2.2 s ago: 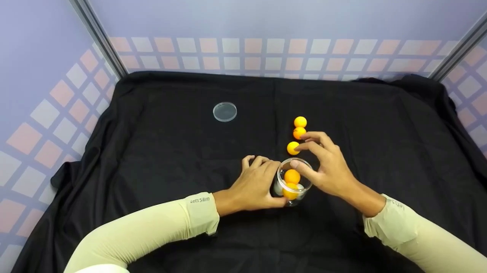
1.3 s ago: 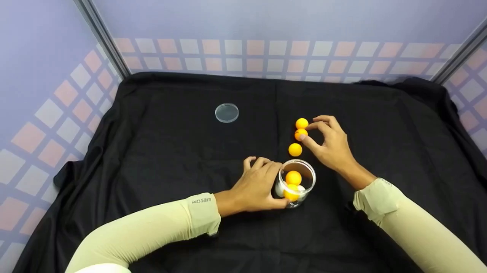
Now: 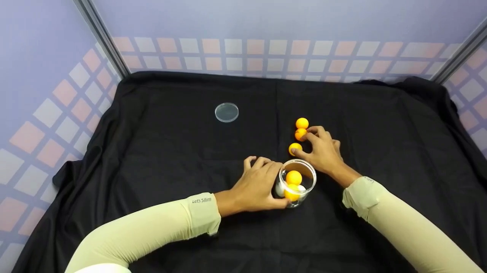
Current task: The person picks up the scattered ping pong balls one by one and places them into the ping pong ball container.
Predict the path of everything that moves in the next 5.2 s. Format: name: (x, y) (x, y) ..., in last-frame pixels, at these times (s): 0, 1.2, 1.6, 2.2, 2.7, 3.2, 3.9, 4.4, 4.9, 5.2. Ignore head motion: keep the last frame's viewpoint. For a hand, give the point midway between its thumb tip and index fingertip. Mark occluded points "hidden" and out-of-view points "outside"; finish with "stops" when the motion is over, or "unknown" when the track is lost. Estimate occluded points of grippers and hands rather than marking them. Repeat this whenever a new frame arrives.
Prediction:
orange ping pong ball: (295, 149) (296, 149) (300, 147) (304, 144) (298, 156) (295, 170) (290, 176) stops
right hand: (294, 143) (293, 145) (297, 144) (301, 140) (295, 153) (291, 166) (290, 167) (291, 166) (291, 165) (291, 161)

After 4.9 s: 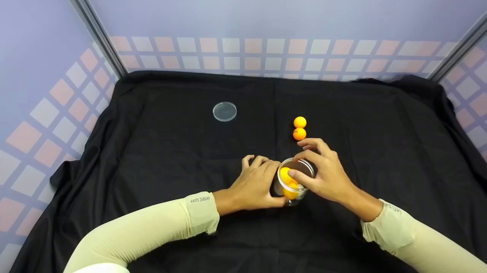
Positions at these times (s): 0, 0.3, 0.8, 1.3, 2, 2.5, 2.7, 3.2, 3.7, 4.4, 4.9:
right hand: (289, 163) (289, 160) (289, 146) (295, 127) (297, 118) stops

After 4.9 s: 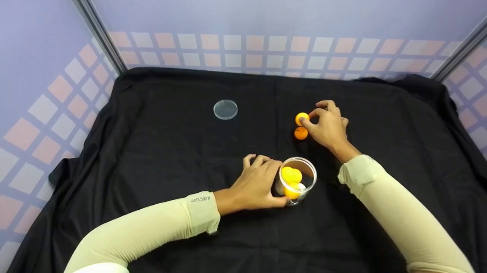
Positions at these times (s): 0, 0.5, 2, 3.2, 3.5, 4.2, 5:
orange ping pong ball: (302, 119) (304, 128) (307, 168) (304, 179) stops
right hand: (302, 117) (304, 126) (309, 164) (309, 161) (309, 157) (306, 135) (305, 119)

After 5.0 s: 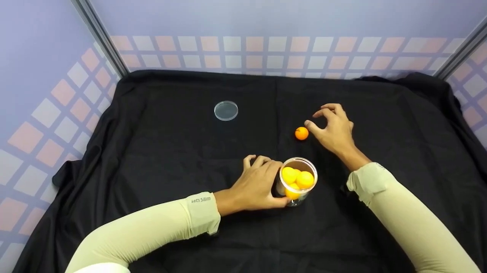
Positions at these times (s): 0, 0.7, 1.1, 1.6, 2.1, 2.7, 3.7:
orange ping pong ball with dark logo: (301, 133) (301, 133) (302, 133) (302, 133) (301, 134) (301, 137) (301, 172)
right hand: (306, 119) (303, 128) (301, 130) (301, 131) (300, 131) (302, 135) (300, 170)

